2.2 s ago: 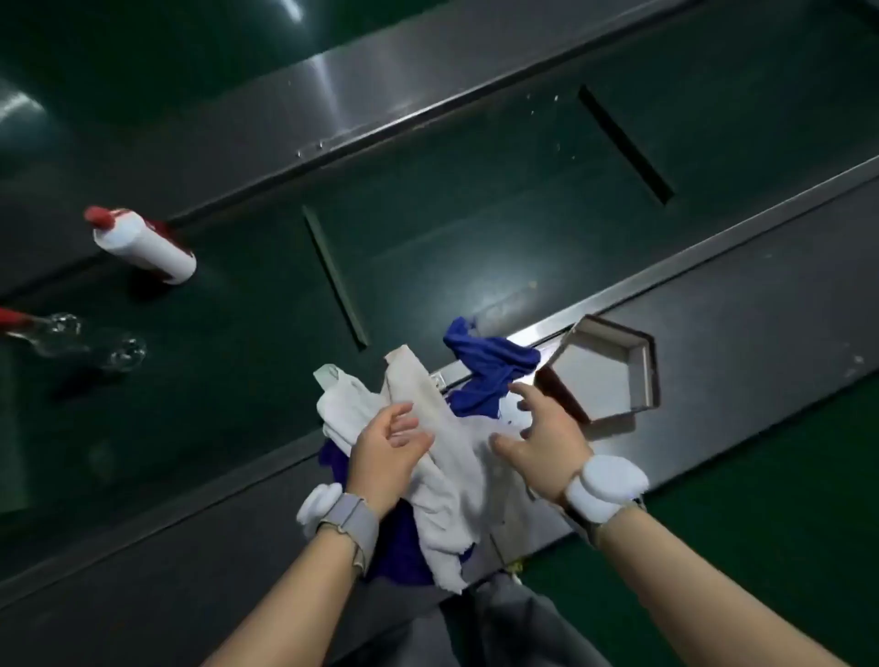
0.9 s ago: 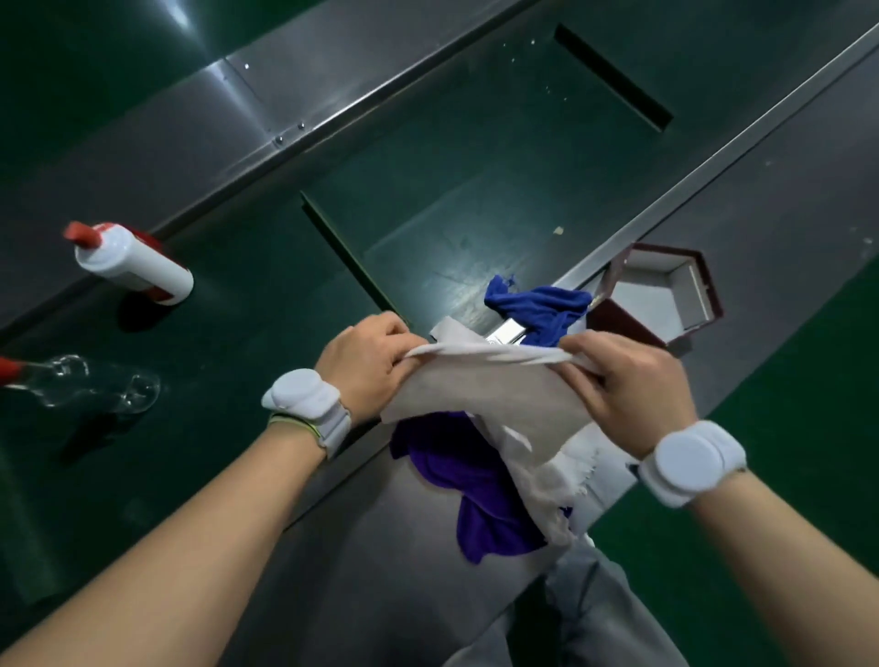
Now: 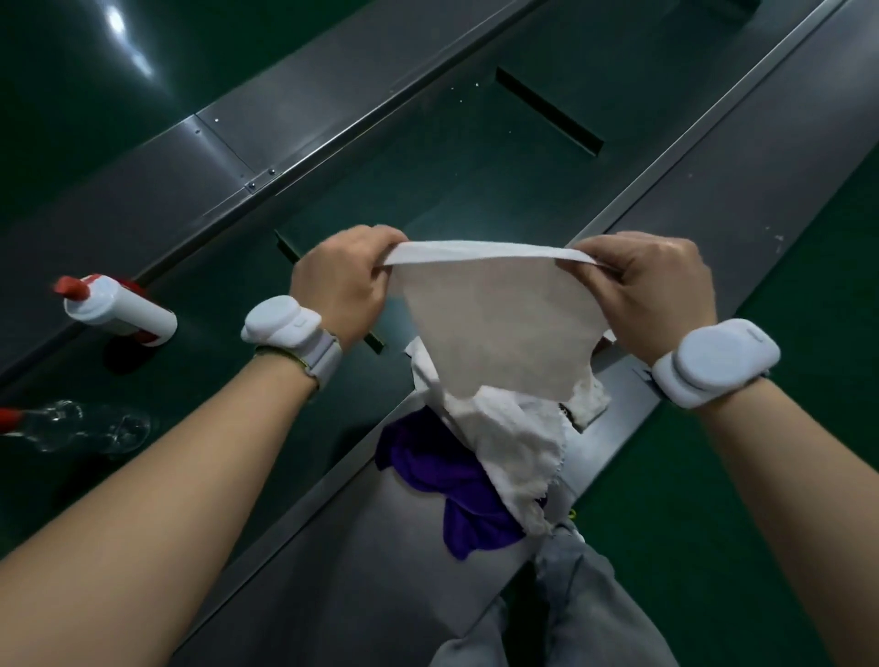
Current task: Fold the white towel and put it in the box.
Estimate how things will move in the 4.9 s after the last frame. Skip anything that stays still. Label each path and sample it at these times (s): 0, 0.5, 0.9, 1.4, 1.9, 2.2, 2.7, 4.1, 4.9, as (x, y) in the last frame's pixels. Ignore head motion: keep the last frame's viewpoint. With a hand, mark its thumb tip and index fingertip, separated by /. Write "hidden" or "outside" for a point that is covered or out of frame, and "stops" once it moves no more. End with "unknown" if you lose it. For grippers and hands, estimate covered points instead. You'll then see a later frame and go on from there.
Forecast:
white towel: (494, 319) (479, 435) (479, 435) (478, 420) (481, 416) (533, 403) (523, 421) (487, 457) (569, 366)
left hand: (383, 259)/(406, 241) (361, 530)/(394, 497) (391, 451)/(400, 442) (418, 450)/(401, 462) (404, 435)/(398, 443) (539, 432)/(537, 424) (494, 443)/(484, 460) (458, 446)/(439, 467) (582, 370)/(568, 387)
right hand: (570, 253)/(562, 251) (571, 513)/(555, 504) (560, 441)/(561, 441) (543, 451)/(560, 458) (552, 455)/(560, 442) (548, 440)/(542, 427) (550, 444)/(578, 420) (505, 443)/(535, 447) (579, 381)/(580, 387)

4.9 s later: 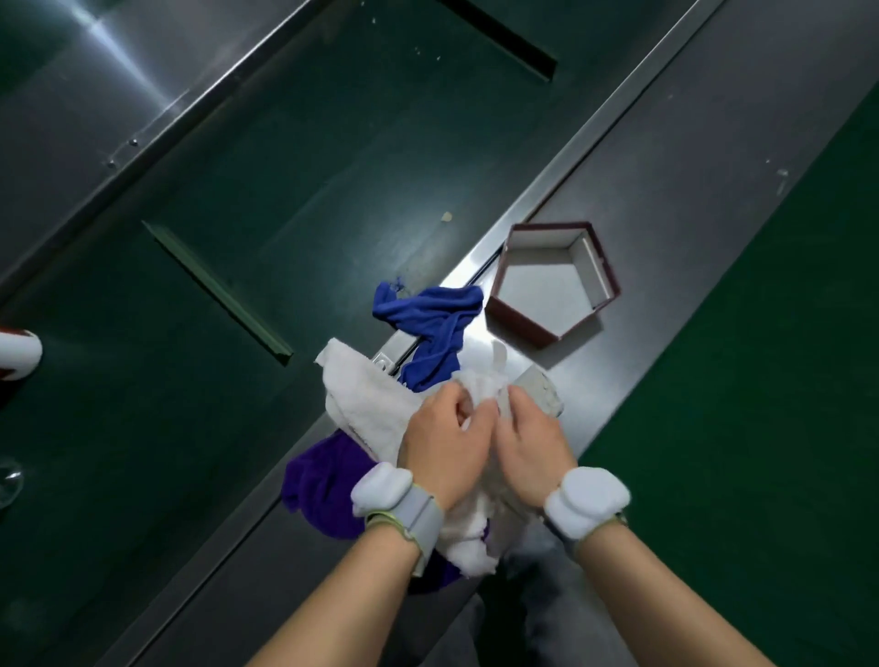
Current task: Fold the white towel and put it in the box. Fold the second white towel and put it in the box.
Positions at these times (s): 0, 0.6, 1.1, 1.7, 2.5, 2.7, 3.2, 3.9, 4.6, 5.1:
white towel: (481, 389) (557, 267) (562, 270) (558, 281) stops
off-white frayed towel: (382, 406) (382, 406) (382, 406) (440, 449) (340, 470) (254, 448) (247, 476) (358, 504) (389, 466) (393, 471)
left hand: (490, 400)/(469, 427) (498, 387)/(501, 376) (414, 451)/(415, 458) (413, 415)/(410, 417) (257, 426)/(241, 436) (168, 390)/(124, 407) (47, 568)/(99, 541) (250, 532)/(244, 535) (304, 520)/(310, 530) (320, 475)/(307, 487)
right hand: (493, 409)/(494, 417) (563, 258)/(573, 270) (555, 273)/(594, 206) (483, 398)/(485, 392) (431, 383)/(404, 375) (436, 321)/(396, 316) (508, 447)/(463, 428) (493, 464)/(496, 482) (481, 481)/(520, 476) (464, 497)/(461, 482)

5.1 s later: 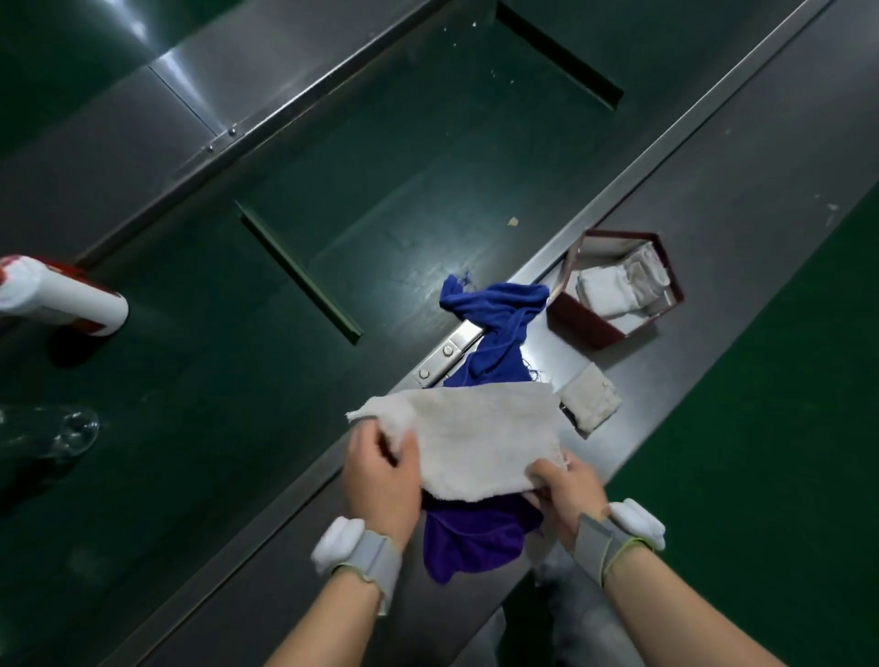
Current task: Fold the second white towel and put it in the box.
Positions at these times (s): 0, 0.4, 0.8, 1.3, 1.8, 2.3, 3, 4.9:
off-white frayed towel: (474, 437) (501, 434) (507, 431) (461, 378) (438, 495) (432, 484) (603, 379) (696, 270)
left hand: (408, 433)/(398, 441) (517, 493)/(519, 463) (468, 472)/(477, 447) (399, 424)/(413, 398) (399, 528)/(395, 525) (415, 494)/(395, 517) (606, 411)/(584, 396) unknown
right hand: (529, 474)/(526, 460) (532, 463)/(533, 460) (538, 455)/(541, 428) (527, 429)/(515, 398) (484, 511)/(494, 518) (453, 464)/(490, 441) (600, 385)/(615, 386) (703, 254)/(697, 271)

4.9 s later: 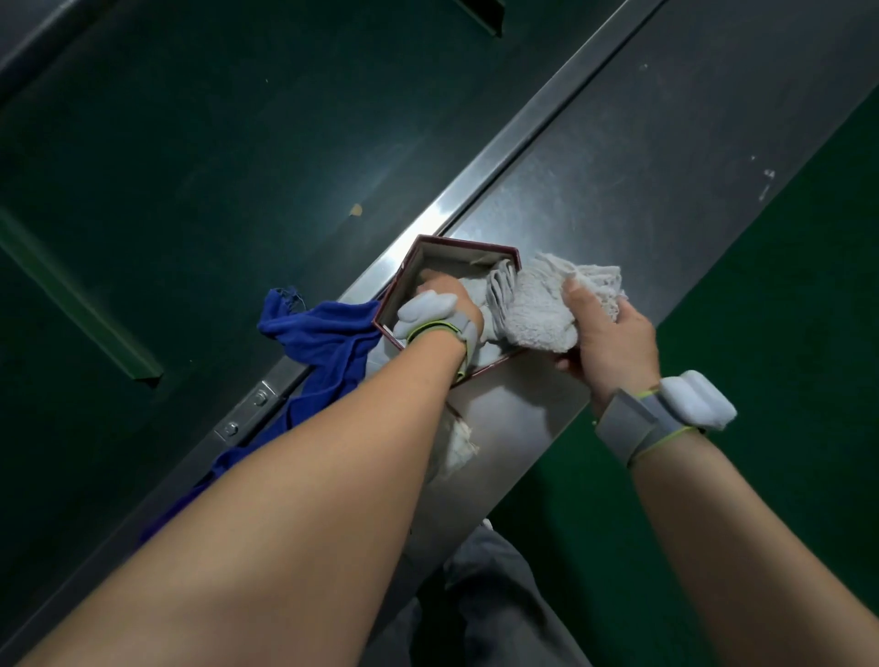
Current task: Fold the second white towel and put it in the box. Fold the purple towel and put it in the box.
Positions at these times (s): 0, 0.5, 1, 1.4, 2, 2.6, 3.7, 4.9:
off-white frayed towel: (556, 303) (467, 251) (457, 300) (455, 291) (459, 300) stops
purple towel: (168, 516) (168, 516) (168, 516) (168, 516) (168, 516) (230, 615) outside outside
right hand: (569, 278)/(565, 297) (457, 237)/(480, 243) (483, 259)/(479, 261) (460, 284)/(482, 278) (413, 464)/(468, 426) (298, 574)/(305, 580) unknown

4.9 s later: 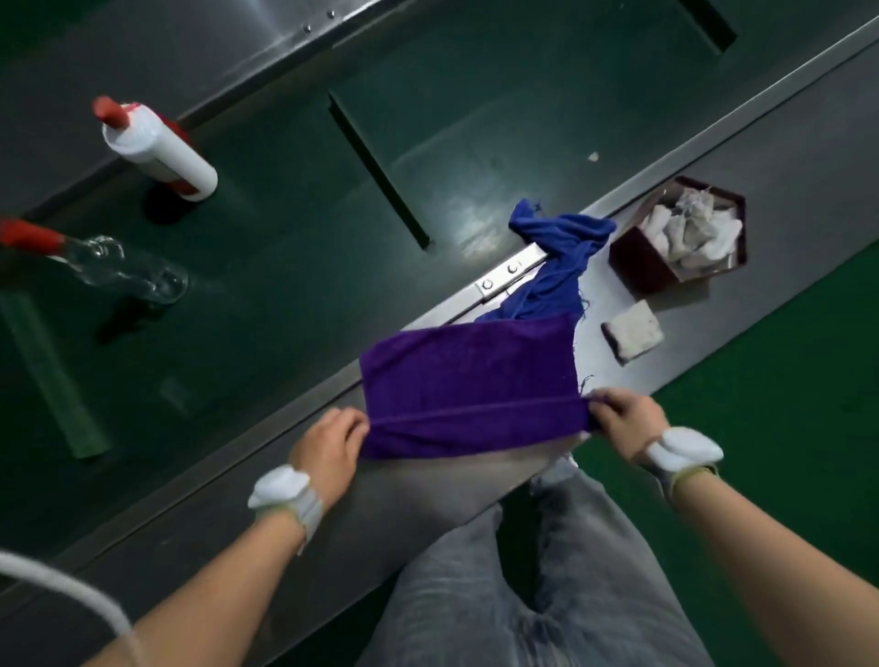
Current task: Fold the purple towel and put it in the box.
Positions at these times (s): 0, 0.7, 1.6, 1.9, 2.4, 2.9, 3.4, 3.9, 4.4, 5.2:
purple towel: (471, 388) (470, 369) (527, 356) (524, 360) (524, 419) (518, 402) (561, 381) (745, 294) (707, 232) (677, 251)
left hand: (363, 426)/(364, 428) (391, 413)/(369, 433) (536, 408)/(531, 406) (498, 400)/(488, 408) (467, 437)/(466, 428) (490, 406)/(455, 395) (553, 403)/(532, 391) (674, 288)/(689, 273) (669, 263)/(665, 248) (625, 260)/(617, 250)
right hand: (591, 409)/(578, 409) (546, 399)/(573, 408) (564, 382)/(566, 398) (556, 396)/(559, 400) (561, 443)/(570, 458) (535, 407)/(574, 394) (559, 381)/(551, 382) (720, 307)/(727, 299) (695, 251)/(689, 230) (689, 252)/(680, 244)

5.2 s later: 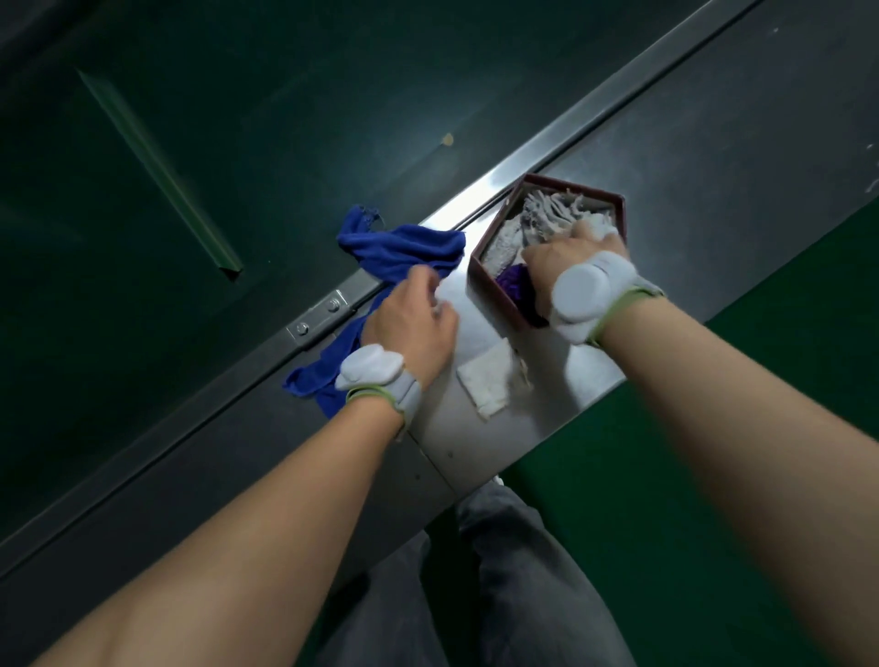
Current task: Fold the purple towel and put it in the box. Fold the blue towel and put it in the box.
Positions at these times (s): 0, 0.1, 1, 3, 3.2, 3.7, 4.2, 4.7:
blue towel: (378, 282) (397, 296) (282, 388) hidden hidden (284, 416) (289, 465) (296, 423)
left hand: (448, 302)/(439, 287) (395, 330)/(376, 325) (213, 519)/(207, 503) unknown
right hand: (539, 283)/(536, 268) (504, 269)/(512, 252) (230, 504)/(263, 487) unknown

